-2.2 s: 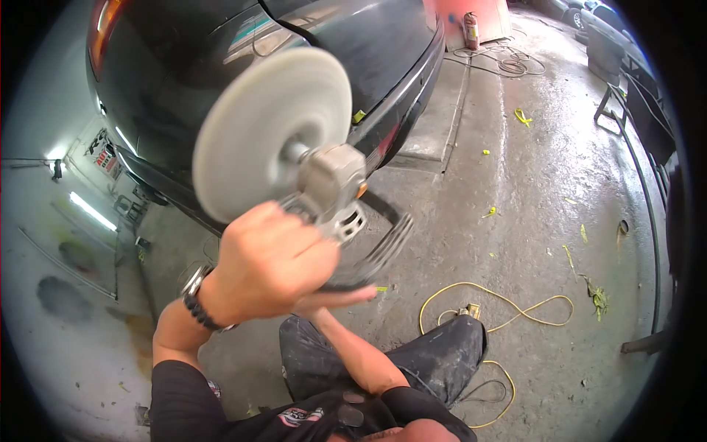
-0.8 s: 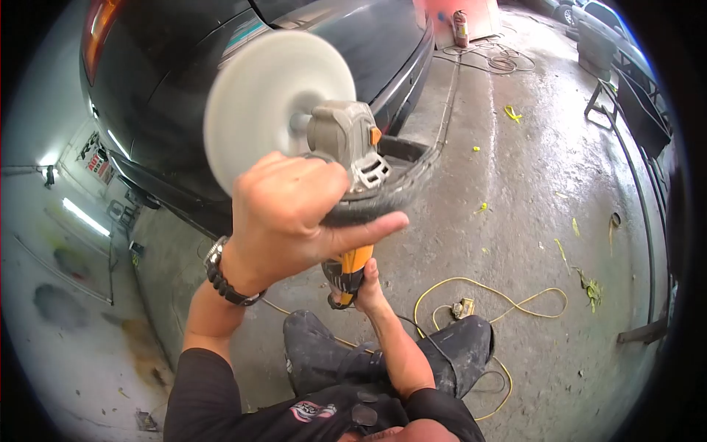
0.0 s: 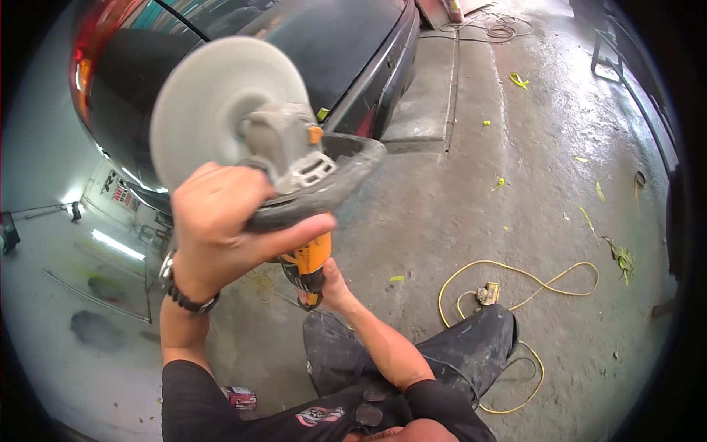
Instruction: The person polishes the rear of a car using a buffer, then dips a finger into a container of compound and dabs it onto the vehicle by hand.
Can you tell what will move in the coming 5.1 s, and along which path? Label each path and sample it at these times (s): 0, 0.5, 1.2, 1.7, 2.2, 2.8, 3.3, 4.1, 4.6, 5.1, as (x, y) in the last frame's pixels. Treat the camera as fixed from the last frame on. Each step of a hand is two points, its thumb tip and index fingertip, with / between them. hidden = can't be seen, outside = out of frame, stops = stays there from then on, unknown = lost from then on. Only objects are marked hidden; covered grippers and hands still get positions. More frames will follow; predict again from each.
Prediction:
orange electric buffer with white pad: (287, 160) (246, 125) (286, 142) (310, 151) (269, 131) (266, 123) (276, 120) (243, 225) (243, 215) (234, 255)
left hand: (323, 225)/(261, 210) (225, 145)/(174, 139) (299, 166)/(245, 155) (336, 195)/(296, 172) (275, 155)/(219, 146) (258, 147)/(211, 140) (262, 129)/(224, 120) (206, 317)/(195, 287) (208, 308)/(191, 281) (204, 333)/(197, 305)
right hand: (334, 262)/(296, 272) (307, 221)/(286, 246) (321, 246)/(284, 256) (331, 259)/(289, 277) (304, 238)/(269, 257) (307, 229)/(272, 245) (319, 225)/(285, 249) (325, 291)/(328, 282) (322, 288)/(333, 278) (297, 299)/(304, 283)

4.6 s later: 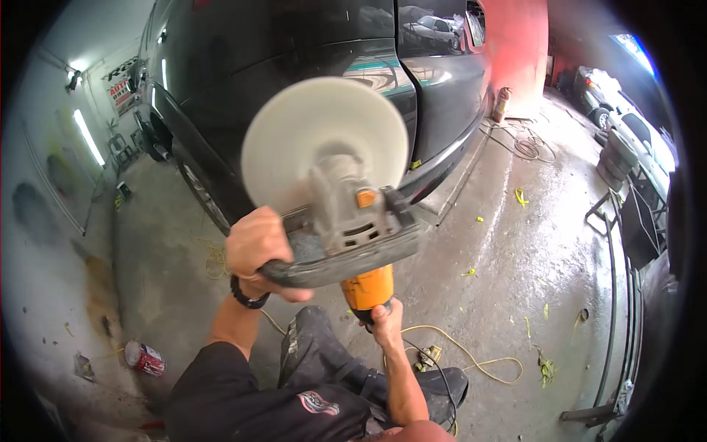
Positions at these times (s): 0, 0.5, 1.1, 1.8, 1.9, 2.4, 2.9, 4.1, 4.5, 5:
orange electric buffer with white pad: (348, 215) (284, 238) (356, 224) (308, 235) (292, 241) (299, 243) (383, 219) (423, 185) (338, 218) (403, 202)
left hand: (320, 300)/(283, 258) (251, 316)/(235, 277) (372, 310)/(341, 280) (310, 323)/(277, 285) (288, 327)/(257, 285) (296, 325)/(277, 298) (411, 302)/(401, 283) (464, 249)/(441, 223) (343, 313)/(294, 273) (432, 270)/(383, 249)
right hand: (379, 307)/(362, 298) (319, 304)/(313, 289) (330, 300)/(294, 282) (303, 297)/(293, 274) (298, 298)/(291, 276) (281, 301)/(267, 277) (314, 300)/(275, 274) (392, 281)/(337, 271) (365, 304)/(340, 298) (419, 299)/(383, 292)

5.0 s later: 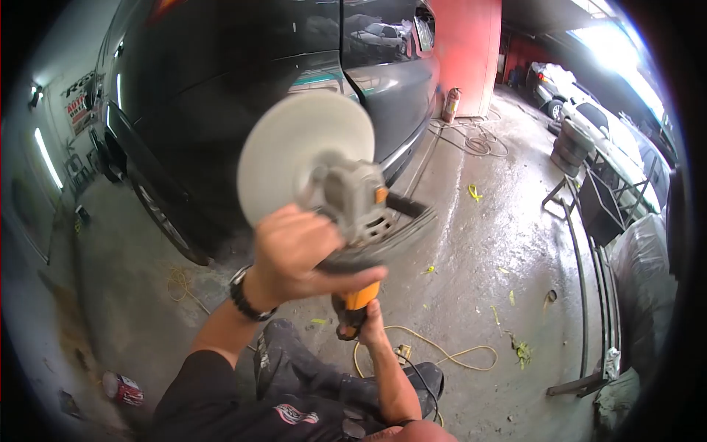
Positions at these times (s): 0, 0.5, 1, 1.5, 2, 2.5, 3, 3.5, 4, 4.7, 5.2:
orange electric buffer with white pad: (348, 210) (327, 222) (254, 267) (279, 285) (329, 283) (322, 243) (235, 258) (296, 279) (368, 228) (399, 166) (310, 146)
left hand: (379, 273)/(328, 257) (303, 304)/(257, 275) (196, 327)/(205, 301) (224, 333)/(231, 317) (285, 331)/(272, 315) (258, 320)/(245, 284) (173, 316)/(188, 290) (266, 342)/(251, 314) (401, 267)/(364, 256) (440, 133)/(383, 144) (191, 146)/(199, 151)
right hand: (375, 301)/(341, 298) (368, 312)/(355, 306) (308, 338)/(321, 325) (337, 361)/(347, 346) (370, 360)/(375, 357) (360, 336)/(368, 321) (293, 329)/(312, 308) (343, 340)/(340, 334) (401, 313)/(365, 316) (504, 263)/(456, 288) (506, 274)/(459, 296)

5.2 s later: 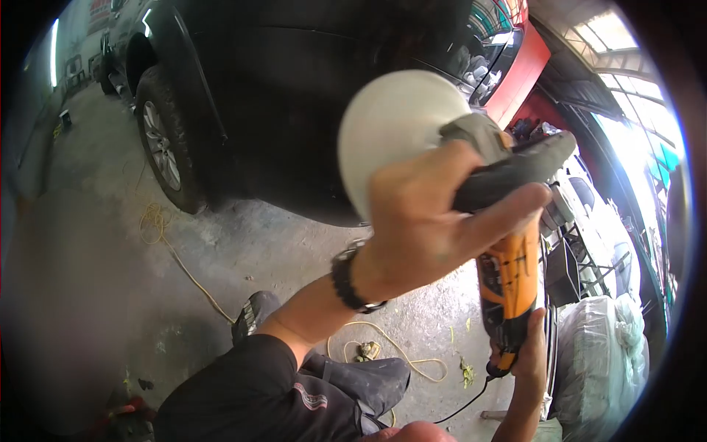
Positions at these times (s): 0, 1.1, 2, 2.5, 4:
orange electric buffer with white pad: (486, 188) (503, 206) (532, 140) (517, 170) (535, 106)
left hand: (535, 200)/(486, 177) (569, 180)/(528, 155) (600, 157)/(568, 125) (580, 191)/(549, 165) (562, 29)/(519, 33)
right hand: (546, 309)/(501, 316) (518, 305)/(480, 327) (528, 237)/(482, 243) (518, 263)/(475, 267) (505, 240)/(471, 253)

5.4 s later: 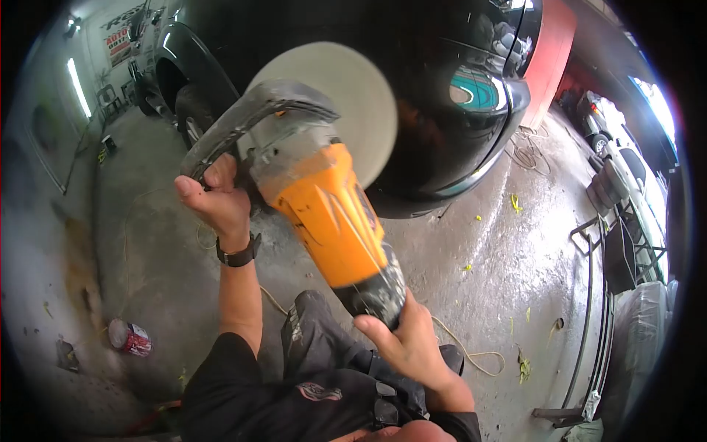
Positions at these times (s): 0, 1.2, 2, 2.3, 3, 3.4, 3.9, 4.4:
orange electric buffer with white pad: (300, 164) (328, 246) (322, 245) (282, 225) (377, 267) (429, 241) (346, 216) (351, 251)
left hand: (169, 181)/(211, 181) (262, 285)/(272, 263) (242, 277)/(261, 259) (209, 240)/(227, 240) (348, 324)/(333, 297) (425, 328)/(397, 281) (247, 276)/(266, 242) (293, 306)/(290, 277)
right hand: (355, 320)/(383, 290) (359, 335)/(377, 312) (351, 332)/(377, 313) (321, 305)/(351, 294) (388, 350)/(402, 322) (413, 332)/(422, 308) (372, 319)/(394, 294) (387, 346)/(402, 318)

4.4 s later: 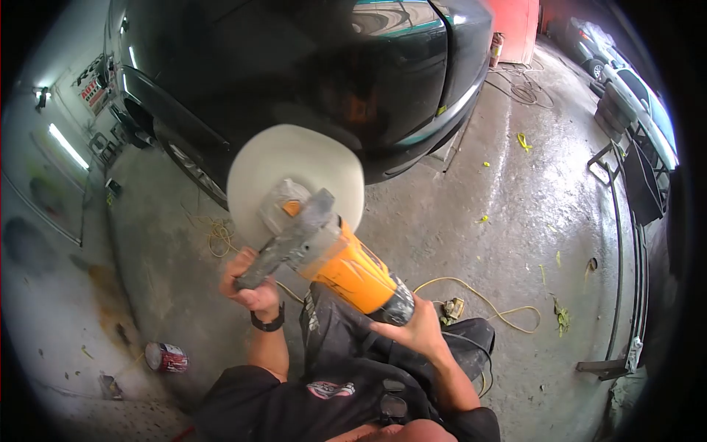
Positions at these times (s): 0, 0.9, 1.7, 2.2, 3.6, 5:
orange electric buffer with white pad: (307, 230) (443, 207) (414, 208) (293, 204) (386, 200) (313, 285)
left hand: (241, 298)/(248, 269) (481, 258)/(438, 250) (417, 290)/(369, 267) (200, 277)/(222, 244) (391, 298)/(325, 263) (295, 310)/(295, 307)
right hand: (374, 326)/(393, 291) (447, 309)/(444, 300) (418, 313)/(422, 290) (342, 312)/(369, 283) (393, 330)/(399, 288) (359, 353)/(354, 350)

